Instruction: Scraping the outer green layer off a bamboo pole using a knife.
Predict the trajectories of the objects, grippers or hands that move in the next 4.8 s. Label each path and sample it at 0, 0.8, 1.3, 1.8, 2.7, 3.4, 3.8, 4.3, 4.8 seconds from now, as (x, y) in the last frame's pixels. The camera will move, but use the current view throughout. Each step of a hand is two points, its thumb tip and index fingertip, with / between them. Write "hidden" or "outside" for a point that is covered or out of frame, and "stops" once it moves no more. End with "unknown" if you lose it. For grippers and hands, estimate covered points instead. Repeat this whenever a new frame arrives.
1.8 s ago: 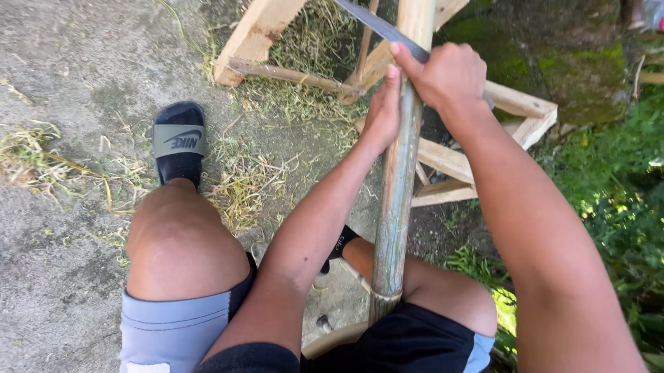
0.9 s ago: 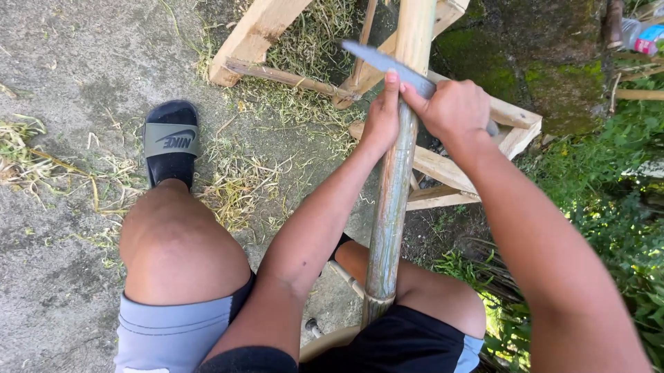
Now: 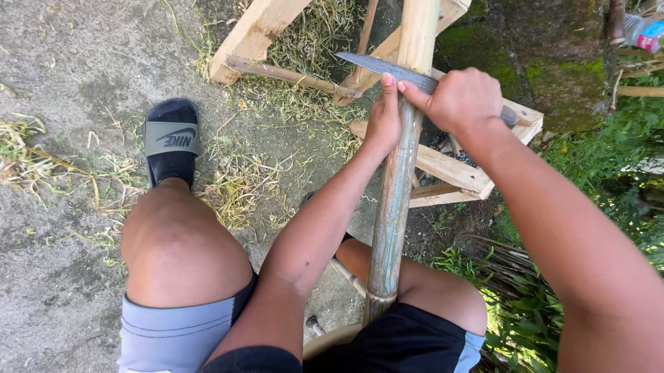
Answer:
long steel knife: (427, 84) (427, 81) (416, 67) (420, 79) (437, 83) (445, 60) (453, 56) (458, 56) (523, 56)
left hand: (386, 78)/(408, 87) (383, 74)/(405, 83) (381, 71)/(401, 80) (381, 74)/(405, 82) (376, 70)/(411, 87) (390, 70)/(410, 82) (391, 70)/(413, 75) (392, 68)/(414, 75) (417, 70)/(409, 72)
right hand: (397, 90)/(448, 107) (399, 89)/(447, 100) (400, 70)/(433, 95) (396, 87)/(444, 102) (413, 91)/(458, 102) (416, 72)/(467, 75) (426, 74)/(476, 72) (433, 80)/(479, 61) (543, 27)/(510, 86)

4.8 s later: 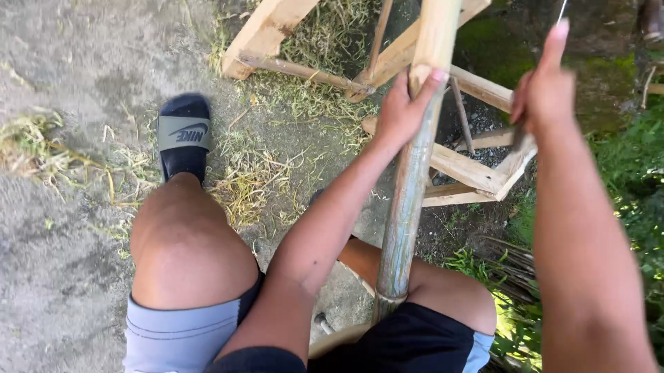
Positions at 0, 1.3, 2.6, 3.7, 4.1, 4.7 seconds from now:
long steel knife: (544, 60) (462, 140) outside (454, 64) (459, 85) (459, 86)
partly scraped bamboo pole: (414, 166) (384, 141) (421, 112) (419, 122) (419, 131) (420, 133)
left hand: (432, 74)/(424, 75) (393, 207)/(369, 170) (439, 155)/(399, 125) (437, 157)/(396, 127) (430, 95)/(398, 97) (404, 60)/(404, 76)
right hand: (566, 30)/(529, 90) (457, 136)/(449, 169) outside (436, 78)/(470, 83) (438, 96)/(479, 102) (436, 101)/(473, 103)

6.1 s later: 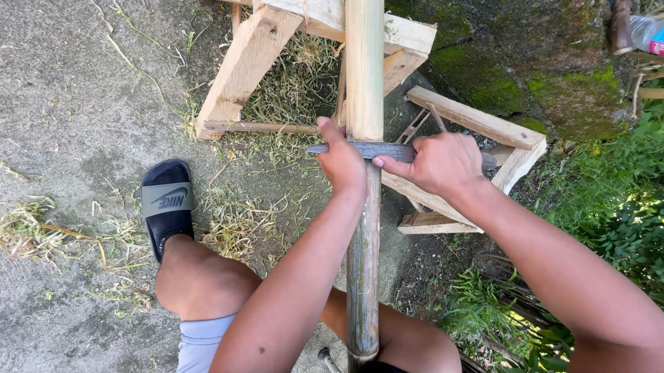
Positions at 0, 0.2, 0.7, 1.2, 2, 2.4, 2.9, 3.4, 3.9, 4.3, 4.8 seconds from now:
left hand: (320, 118)/(350, 129) (330, 113)/(351, 130) (330, 111)/(353, 127) (323, 110)/(352, 135) (332, 103)/(347, 129) (335, 99)/(349, 122) (340, 107)/(351, 127) stops

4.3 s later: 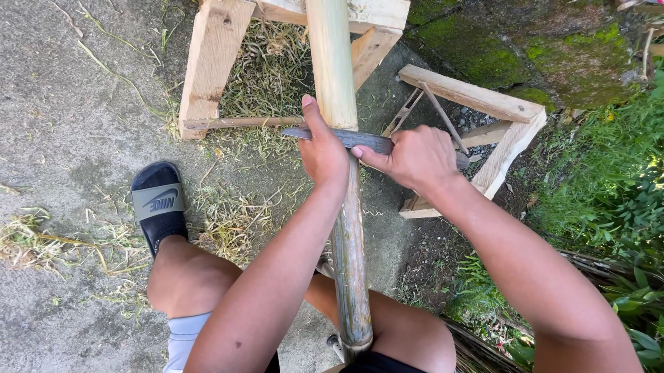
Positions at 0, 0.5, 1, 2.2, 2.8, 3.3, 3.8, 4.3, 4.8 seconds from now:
left hand: (307, 97)/(322, 120) (307, 96)/(330, 123) (309, 100)/(333, 117) (311, 96)/(325, 118) (315, 96)/(331, 118) (303, 100)/(332, 108) (303, 99)/(330, 120) (302, 104)/(342, 118) (295, 107)/(332, 117)
right hand: (355, 155)/(401, 160) (357, 155)/(404, 157) (356, 158)/(399, 161) (351, 155)/(391, 156) (353, 151)/(391, 153) (351, 153)/(397, 152) (353, 155)/(408, 152) (348, 147)/(386, 149) (351, 156)/(403, 152)

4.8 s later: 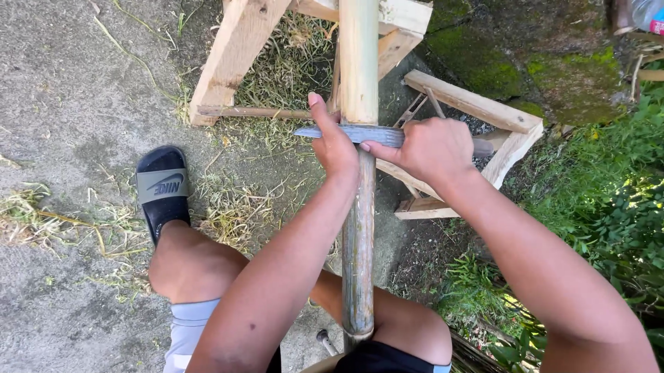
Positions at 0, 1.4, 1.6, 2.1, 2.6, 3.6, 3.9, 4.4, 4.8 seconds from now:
left hand: (314, 98)/(346, 112) (323, 93)/(343, 116) (322, 92)/(348, 122) (323, 92)/(342, 109) (331, 91)/(343, 118) (317, 102)/(342, 121) (319, 99)/(346, 119) (323, 100)/(347, 119) (325, 98)/(356, 128)
right hand: (365, 151)/(415, 151) (365, 152)/(418, 154) (363, 156)/(415, 160) (367, 147)/(415, 155) (368, 148)/(413, 157) (371, 152)/(429, 155) (368, 148)/(430, 153) (368, 150)/(434, 155) (364, 153)/(419, 155)

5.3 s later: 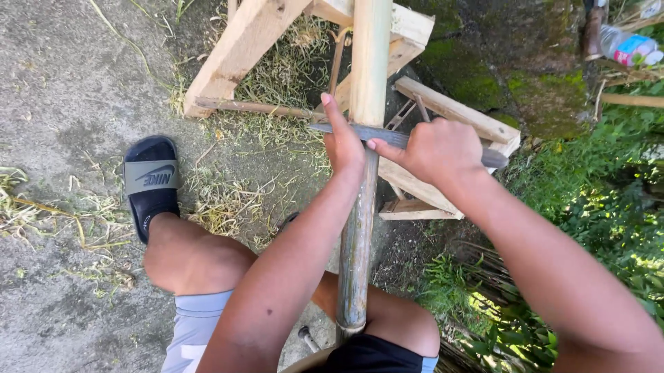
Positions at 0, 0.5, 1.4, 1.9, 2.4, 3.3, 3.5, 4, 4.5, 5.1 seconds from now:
long steel knife: (406, 140) (405, 133) (403, 139) (399, 138) (384, 136) (388, 141) (391, 139) (392, 137) (394, 137) (382, 140)
left hand: (325, 97)/(349, 114) (316, 99)/(347, 120) (320, 99)/(356, 122) (321, 100)/(357, 126) (322, 90)/(352, 109) (378, 160)/(342, 143) (377, 153)/(345, 141) (320, 103)/(341, 114) (323, 101)/(344, 126) (318, 91)/(351, 118)
right hand: (373, 146)/(427, 153) (362, 145)/(422, 151) (366, 145)/(424, 150) (362, 148)/(416, 150) (366, 141)/(404, 159) (361, 154)/(411, 156) (362, 150)/(414, 156) (363, 148)/(419, 155) (362, 150)/(417, 154) (357, 141)/(402, 156)

